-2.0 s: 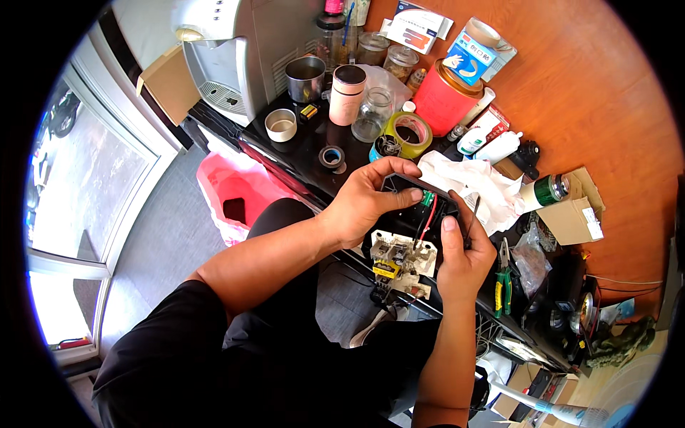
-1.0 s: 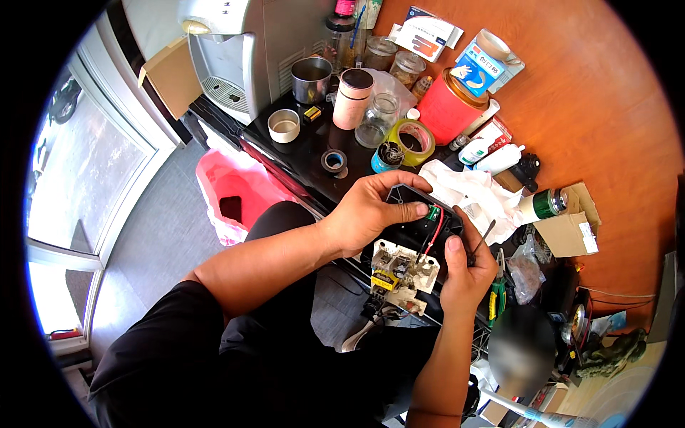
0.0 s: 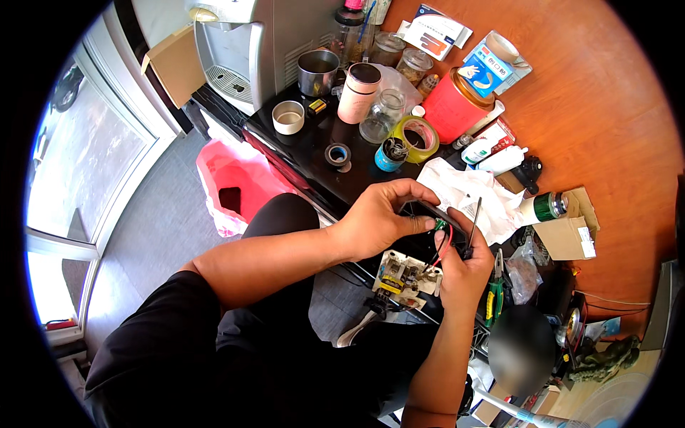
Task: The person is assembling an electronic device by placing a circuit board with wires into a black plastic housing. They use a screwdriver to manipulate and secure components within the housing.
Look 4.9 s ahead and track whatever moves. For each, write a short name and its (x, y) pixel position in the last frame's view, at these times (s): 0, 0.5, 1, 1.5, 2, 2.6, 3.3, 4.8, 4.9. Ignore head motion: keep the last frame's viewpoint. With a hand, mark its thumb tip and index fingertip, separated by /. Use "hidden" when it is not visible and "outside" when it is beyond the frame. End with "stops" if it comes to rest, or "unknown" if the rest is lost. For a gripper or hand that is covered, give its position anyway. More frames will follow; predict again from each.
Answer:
screwdriver: (471, 235) (480, 240) (479, 244) (477, 237) (475, 239) (480, 245) (486, 248) (471, 248) (470, 249)
left hand: (431, 224)/(437, 202) (432, 231)/(449, 201) (430, 234)/(447, 206) (431, 224)/(443, 205) (428, 224)/(437, 205) (421, 235)/(447, 212) (433, 233)/(438, 225) (428, 227)/(426, 218) (430, 227)/(428, 218)
right hand: (441, 236)/(453, 211) (448, 232)/(461, 213) (445, 235)/(463, 211) (444, 229)/(464, 213) (442, 232)/(457, 214) (447, 234)/(457, 224) (453, 234)/(463, 227) (441, 240)/(454, 222) (443, 242)/(457, 221)

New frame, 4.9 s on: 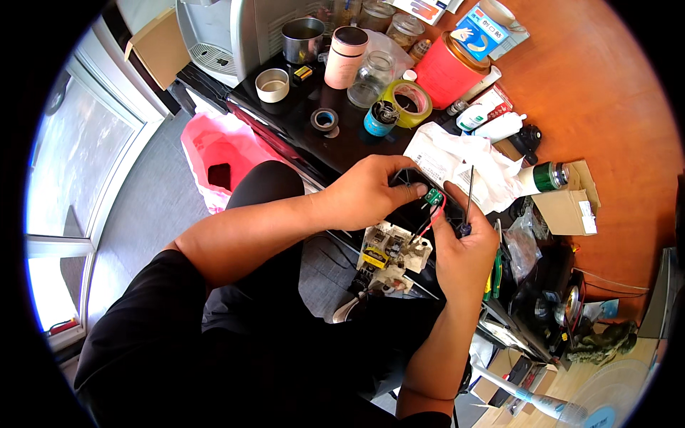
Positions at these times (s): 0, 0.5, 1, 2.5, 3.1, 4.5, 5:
right hand: (437, 207)/(452, 185) (432, 208)/(447, 186) (433, 207)/(448, 189) (436, 204)/(444, 195) (435, 200)/(443, 192) (427, 204)/(439, 193) (426, 203)/(437, 191)

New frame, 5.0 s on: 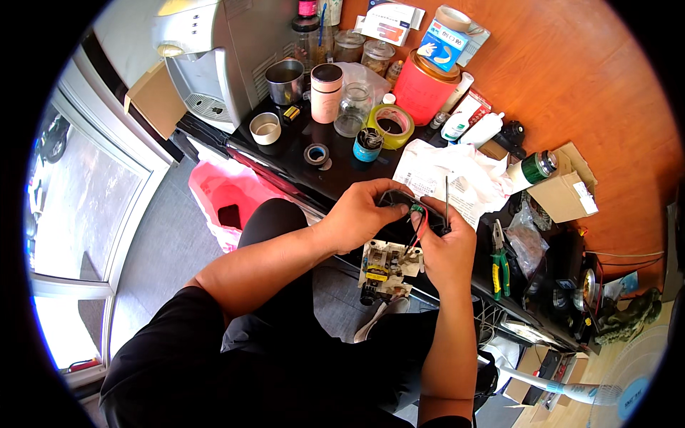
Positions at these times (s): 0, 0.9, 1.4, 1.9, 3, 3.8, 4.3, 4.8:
black plastic housing: (402, 225) (401, 227) (404, 214) (401, 214) (401, 209) (402, 210) stops
circuit board with wires: (389, 272) (382, 268) (385, 261) (380, 261) (381, 259) (385, 257) (393, 268) (393, 264)
screwdriver: (447, 217) (456, 221) (429, 241) (419, 238) (415, 239) (422, 230) (431, 231) (432, 228)
left hand: (406, 211)/(409, 200) (409, 208)/(414, 200) (404, 202)/(407, 185) (401, 202)/(402, 186) (403, 203)/(404, 182) (401, 204)/(402, 182) (405, 214)/(409, 187) (409, 216)/(411, 187)

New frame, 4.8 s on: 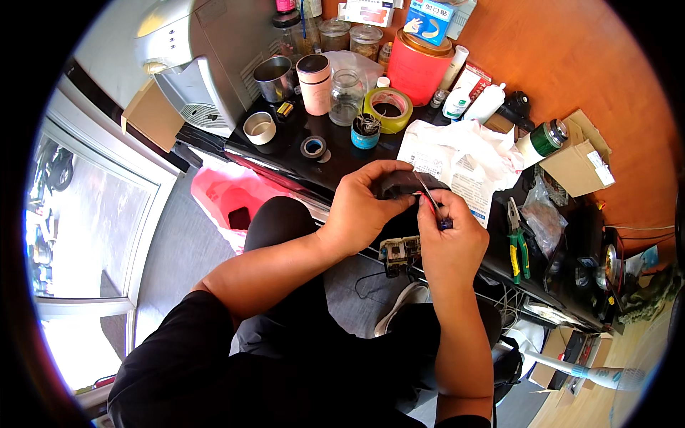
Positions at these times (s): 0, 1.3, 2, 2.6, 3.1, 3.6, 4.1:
circuit board with wires: (400, 254) (400, 249) (404, 252) (403, 240) (397, 239) (404, 245) (395, 243)
screwdriver: (439, 212) (450, 214) (453, 207) (447, 215) (444, 222) (451, 218) (431, 221)
left hand: (413, 201)/(412, 169) (408, 197)/(403, 172) (415, 202)/(411, 173) (412, 200)/(409, 168) (405, 195)/(401, 161) (410, 198)/(403, 164) (399, 196)/(395, 158)
right hand: (424, 204)/(433, 196) (427, 203)/(429, 197) (430, 201)/(429, 198) (429, 206)/(435, 198) (417, 209)/(421, 206) (432, 205)/(437, 196) (416, 209)/(421, 197)

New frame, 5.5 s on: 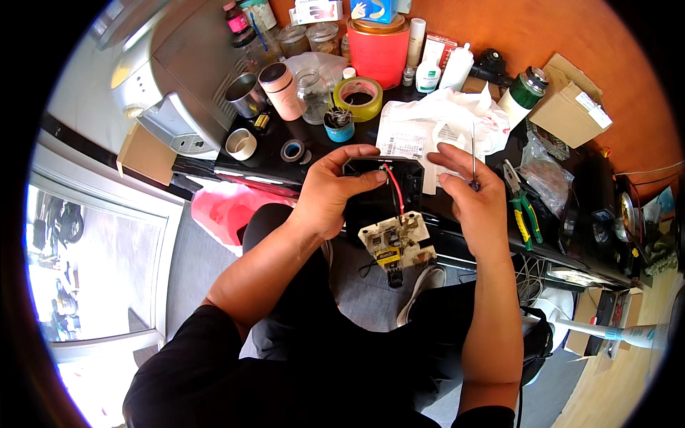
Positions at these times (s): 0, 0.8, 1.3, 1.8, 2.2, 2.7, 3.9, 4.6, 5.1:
black plastic housing: (382, 193) (360, 166) (332, 199) (350, 219) (347, 220) (354, 220) stops
circuit board with wires: (397, 243) (381, 218) (357, 271) (347, 275) (342, 279) stops
screwdriver: (474, 175) (447, 182) (396, 195) (385, 195) (385, 196) (394, 199) (390, 206) stops
left hand: (382, 177)/(377, 153) (357, 150)/(364, 140) (325, 183)/(328, 161) (343, 206)/(350, 183) (342, 210)/(347, 184) stops
right hand: (442, 178)/(442, 148) (424, 182)/(423, 182) (370, 208)/(360, 184) (354, 208)/(365, 180) (351, 211)/(364, 176) (360, 212)/(373, 173) (361, 210)/(378, 169) (363, 212)/(376, 172) (363, 216)/(376, 175)

